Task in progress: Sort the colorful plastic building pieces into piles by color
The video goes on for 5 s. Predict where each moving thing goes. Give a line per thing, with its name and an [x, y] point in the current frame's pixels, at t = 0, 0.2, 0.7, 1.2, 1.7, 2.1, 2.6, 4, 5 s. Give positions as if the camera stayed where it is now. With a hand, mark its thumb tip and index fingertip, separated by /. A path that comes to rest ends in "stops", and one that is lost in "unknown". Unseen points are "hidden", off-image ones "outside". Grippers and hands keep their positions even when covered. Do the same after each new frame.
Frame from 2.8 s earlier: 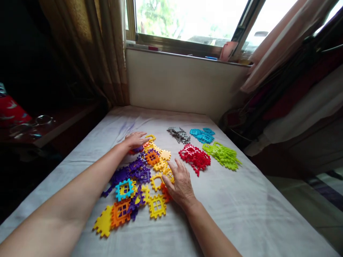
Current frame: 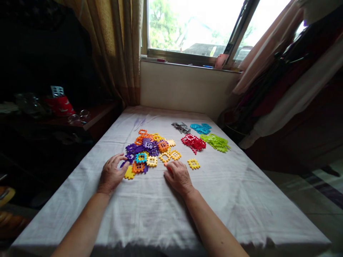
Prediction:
solid yellow square tile: [129, 172] [128, 172] [124, 161] [173, 163] [194, 162] [194, 161] [194, 161] hidden hidden
yellow window tile: [152, 161] [152, 161] [152, 161] [152, 161] [152, 161] [155, 158] [165, 164] [197, 161] [198, 159]
yellow window tile: hidden hidden hidden hidden hidden hidden hidden [142, 155] [166, 165]
light blue frame tile: [141, 158] [141, 158] [141, 158] [141, 158] [141, 158] [141, 158] [141, 158] [138, 151] [135, 151]
left hand: [127, 163]/[127, 160] [131, 178]/[129, 166] [128, 165]/[123, 155] [169, 171]/[168, 155] [151, 166]/[150, 158] [152, 159]/[153, 158] [160, 164]/[163, 162] [141, 159]/[141, 159] [161, 163]/[162, 162]
right hand: [167, 170]/[166, 168] [167, 169]/[165, 168] [175, 164]/[172, 163] [180, 161]/[178, 159] [200, 158]/[199, 157] [202, 156]/[200, 156] [168, 166]/[166, 163] [206, 164]/[201, 159] [171, 164]/[169, 163]

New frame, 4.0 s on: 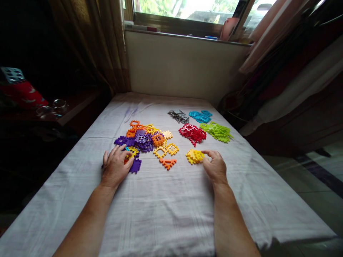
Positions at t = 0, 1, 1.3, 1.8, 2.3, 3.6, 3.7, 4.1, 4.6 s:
yellow window tile: [133, 151] [160, 164] [167, 162] [190, 157] hidden hidden hidden hidden hidden
yellow window tile: [172, 148] [172, 148] [172, 148] [172, 148] [172, 148] [200, 156] stops
yellow arch frame tile: [160, 152] [160, 152] [160, 152] [160, 152] [160, 152] [160, 152] [160, 152] [160, 152] [168, 151]
orange triangle tile: [168, 163] hidden hidden [170, 164] [165, 166] [148, 155] [145, 154] stops
left hand: [132, 157]/[132, 157] [154, 162]/[156, 160] [155, 163]/[156, 159] [167, 179]/[171, 165] [162, 174]/[165, 167] [146, 162]/[148, 155] [143, 160]/[144, 153] [140, 159]/[141, 154] [140, 160]/[142, 155]
right hand: [206, 159]/[201, 152] [167, 163]/[164, 161] [174, 159]/[171, 157] [195, 155]/[191, 152] [179, 152]/[178, 147] [208, 152]/[203, 152] [208, 152]/[202, 151] [164, 154]/[167, 151] [169, 156]/[171, 152]

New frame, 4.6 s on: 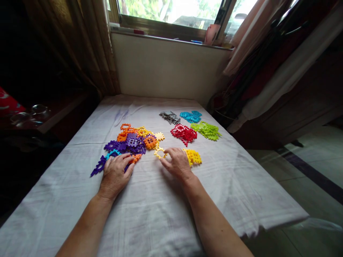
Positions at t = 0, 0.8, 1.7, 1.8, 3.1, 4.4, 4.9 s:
yellow arch frame tile: [160, 153] [185, 150] hidden hidden hidden hidden hidden
orange triangle tile: [136, 158] [134, 159] [127, 164] [128, 163] [128, 164] stops
light blue frame tile: [113, 154] [113, 154] [92, 162] [93, 162] [91, 167] stops
orange window tile: [150, 141] [150, 141] [128, 144] [124, 146] stops
solid yellow square tile: [159, 136] [159, 136] [159, 136] [161, 137] [163, 145] stops
bunch of purple tiles: [127, 146] [127, 146] [114, 150] [114, 149] [110, 152] [105, 155] [105, 154]
left hand: [133, 164]/[134, 159] [131, 164]/[133, 159] [124, 157]/[122, 148] [128, 158]/[125, 148] [127, 160]/[128, 150] [119, 159]/[120, 160] [125, 159]/[127, 159]
right hand: [161, 158]/[163, 154] [182, 155]/[181, 153] [129, 148]/[130, 141] [136, 137]/[136, 134] [159, 155]/[159, 147] [160, 159]/[160, 153] [162, 158]/[163, 157]

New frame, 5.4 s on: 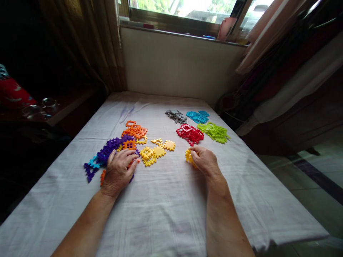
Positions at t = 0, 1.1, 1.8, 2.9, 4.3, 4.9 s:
yellow frame tile: hidden [121, 148] [125, 146] [188, 142] hidden hidden
yellow window tile: [147, 153] [147, 153] [147, 153] [150, 153] [182, 157] [190, 155]
bunch of purple tiles: [110, 150] [111, 151] [103, 156] [108, 156] stops
left hand: [136, 160]/[138, 157] [117, 151]/[121, 147] [132, 149]/[125, 146] [150, 157]/[150, 153] [157, 166]/[154, 152] [150, 166]/[146, 157]
right hand: [193, 152]/[188, 150] [178, 151]/[174, 148] [177, 151]/[173, 148] [194, 145]/[192, 145] [186, 154]/[181, 153] [196, 153]/[193, 152]

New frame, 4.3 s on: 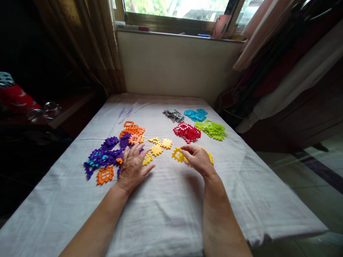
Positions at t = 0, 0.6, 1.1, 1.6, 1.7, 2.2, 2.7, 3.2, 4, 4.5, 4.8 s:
solid yellow square tile: [166, 143] [166, 143] [166, 143] [166, 143] [166, 143] [166, 143] [166, 143] [166, 143] [168, 143] [180, 141] [183, 146]
yellow window tile: [179, 155] [187, 153] hidden hidden hidden hidden hidden hidden hidden hidden hidden
yellow frame tile: [147, 158] [146, 159] [156, 162] [159, 161] [162, 159] [186, 157] hidden hidden hidden hidden hidden
left hand: [153, 164]/[151, 150] [148, 164]/[143, 156] [157, 169]/[154, 155] [154, 163]/[157, 163] [152, 162]/[156, 162] [142, 156]/[143, 156] [138, 142]/[136, 143] [148, 143]/[146, 143] [169, 149]/[168, 138] [181, 144]/[178, 140] [182, 147]/[179, 144]
right hand: [181, 152]/[177, 151] [192, 151]/[189, 149] [163, 157]/[162, 154] [163, 161]/[160, 159] [167, 157]/[165, 158] [187, 155]/[182, 153] [188, 147]/[184, 147] [203, 139]/[199, 138] stops

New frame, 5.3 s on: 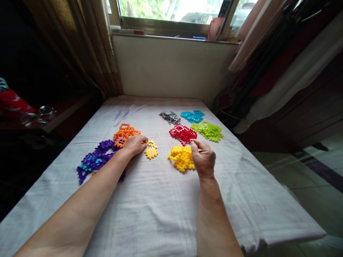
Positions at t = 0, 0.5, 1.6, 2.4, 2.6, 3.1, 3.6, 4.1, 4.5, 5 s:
orange triangle tile: [117, 166] [117, 166] [117, 166] [117, 166] [117, 166] [117, 166] [114, 167] [118, 155] [117, 148] [117, 148]
light blue frame tile: [87, 166] [87, 166] [87, 166] [87, 166] [87, 166] [87, 166] [87, 166] [82, 163] [93, 155] [95, 153]
solid yellow square tile: [151, 153] hidden [164, 155] hidden hidden hidden hidden hidden hidden hidden
small yellow triangle tile: [151, 143] [167, 149] hidden hidden hidden hidden hidden hidden hidden hidden
bunch of purple tiles: [99, 158] [99, 158] [99, 158] [99, 158] [99, 158] [99, 158] [99, 158] [95, 150] [102, 145] [106, 143]
pile of yellow tiles: [182, 158] [182, 158] [192, 158] [214, 153] [218, 153] [224, 153] [217, 156] stops
left hand: [145, 144]/[148, 141] [165, 150]/[165, 149] [154, 165]/[153, 153] [151, 166]/[153, 158] [151, 166]/[153, 158] [151, 167]/[153, 160] [147, 170]/[150, 160] [122, 160]/[118, 148] [89, 150]/[90, 146] [93, 153]/[90, 153]
right hand: [193, 142]/[189, 141] [193, 142]/[188, 142] [161, 156]/[164, 152] [196, 153]/[198, 148] [199, 151]/[201, 146] [192, 146]/[196, 144] [179, 150]/[179, 146] [139, 162]/[137, 157] [132, 153]/[135, 146] [135, 152]/[135, 147]

